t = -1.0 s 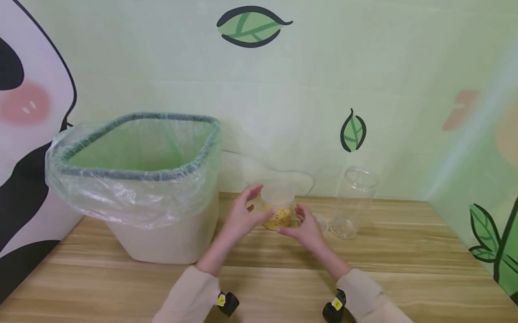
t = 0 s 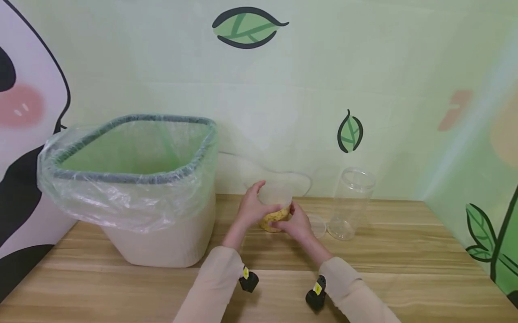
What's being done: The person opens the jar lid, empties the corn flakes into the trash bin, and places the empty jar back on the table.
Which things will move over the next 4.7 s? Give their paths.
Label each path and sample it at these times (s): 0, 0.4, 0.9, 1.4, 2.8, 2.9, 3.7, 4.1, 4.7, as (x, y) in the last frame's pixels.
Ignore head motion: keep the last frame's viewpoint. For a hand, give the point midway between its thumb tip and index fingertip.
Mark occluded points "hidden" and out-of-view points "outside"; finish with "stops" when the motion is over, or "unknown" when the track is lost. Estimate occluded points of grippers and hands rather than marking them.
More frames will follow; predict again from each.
clear plastic jar of corn flakes: (275, 213) (276, 213) (276, 212) (276, 212) (285, 234) (286, 236) (289, 249) (291, 251) (291, 253)
round translucent jar lid: (275, 195) (276, 195) (276, 194) (275, 195) (281, 213) (280, 216) (280, 229) stops
left hand: (269, 190) (270, 191) (270, 191) (269, 191) (273, 208) (273, 210) (276, 221) stops
right hand: (273, 206) (273, 205) (273, 205) (273, 205) (283, 223) (283, 225) (288, 238) stops

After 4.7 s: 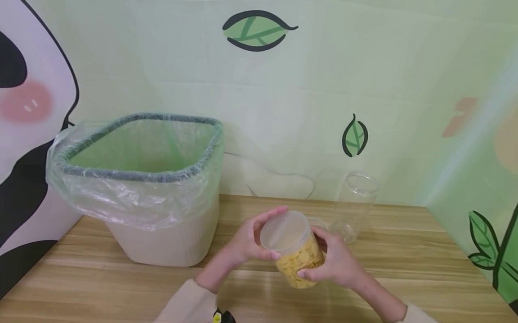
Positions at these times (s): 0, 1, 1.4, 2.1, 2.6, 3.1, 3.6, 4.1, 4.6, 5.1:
clear plastic jar of corn flakes: (295, 255) (296, 259) (295, 259) (297, 254) (299, 252) (295, 265) (295, 261) (298, 257) (294, 265) (293, 266)
round translucent jar lid: (285, 231) (286, 235) (285, 237) (285, 236) (287, 231) (284, 242) (284, 241) (285, 237) (282, 244) (281, 246)
left hand: (280, 224) (281, 228) (282, 229) (283, 227) (281, 223) (274, 231) (275, 231) (277, 228) (272, 234) (272, 236)
right hand: (291, 243) (294, 246) (292, 247) (291, 244) (294, 240) (294, 251) (294, 250) (295, 244) (293, 252) (292, 254)

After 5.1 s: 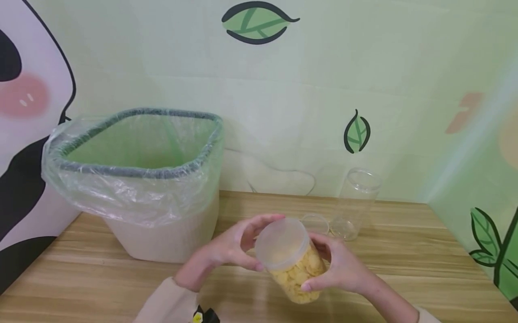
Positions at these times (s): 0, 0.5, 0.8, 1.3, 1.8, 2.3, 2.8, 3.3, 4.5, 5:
clear plastic jar of corn flakes: (293, 264) (296, 253) stops
round translucent jar lid: (282, 243) (284, 231) (284, 233) (281, 239) (283, 232) (285, 231) (281, 238) (285, 231) (282, 237) (282, 232)

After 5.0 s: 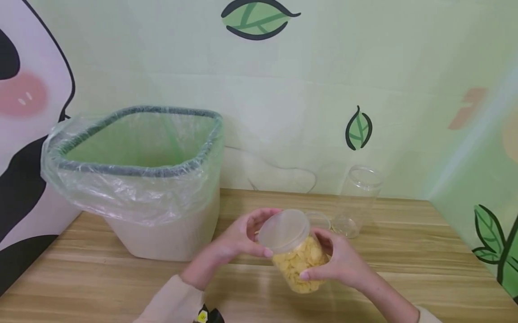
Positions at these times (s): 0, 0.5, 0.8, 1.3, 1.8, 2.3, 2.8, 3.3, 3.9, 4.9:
clear plastic jar of corn flakes: (295, 255) (298, 251) (297, 255) (294, 259) (296, 254) (299, 254) (295, 261) (296, 255) (299, 252) (318, 247)
round translucent jar lid: (283, 231) (285, 226) (285, 230) (281, 237) (283, 230) (286, 230) (282, 237) (283, 230) (285, 221) (275, 204)
left hand: (275, 224) (276, 221) (276, 224) (274, 227) (277, 222) (276, 222) (272, 228) (274, 223) (276, 216) (266, 202)
right hand: (295, 244) (295, 241) (295, 244) (293, 249) (296, 243) (296, 243) (295, 248) (295, 245) (297, 242) (317, 239)

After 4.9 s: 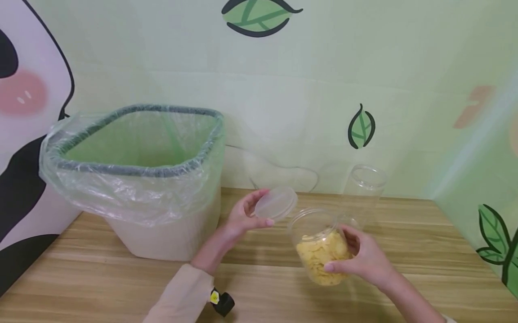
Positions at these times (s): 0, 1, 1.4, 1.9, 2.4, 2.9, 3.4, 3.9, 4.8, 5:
clear plastic jar of corn flakes: (320, 248) (334, 238) (334, 237) (333, 236) (332, 236) (330, 236) (330, 236) (332, 236) (335, 227) (334, 225)
round translucent jar lid: (276, 204) (272, 209) (269, 212) (264, 215) (259, 217) stops
left hand: (267, 202) (264, 205) (263, 208) (258, 210) (253, 211) (251, 212) (250, 213) (250, 211) (257, 208) (261, 208)
right hand: (319, 239) (329, 231) (329, 230) (329, 229) (328, 229) (327, 229) (326, 229) (328, 229) (331, 221) (330, 218)

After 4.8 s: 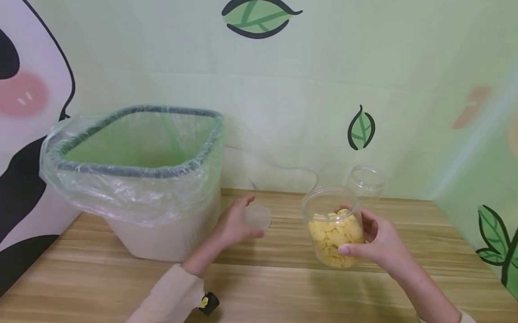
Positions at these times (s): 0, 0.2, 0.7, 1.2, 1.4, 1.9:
clear plastic jar of corn flakes: (334, 228) (333, 225) (333, 220) (330, 211) (327, 206) (314, 193)
left hand: (257, 208) (260, 209) (265, 206) (264, 202) (261, 198) (235, 180)
right hand: (330, 221) (329, 219) (330, 215) (326, 207) (323, 203) (311, 191)

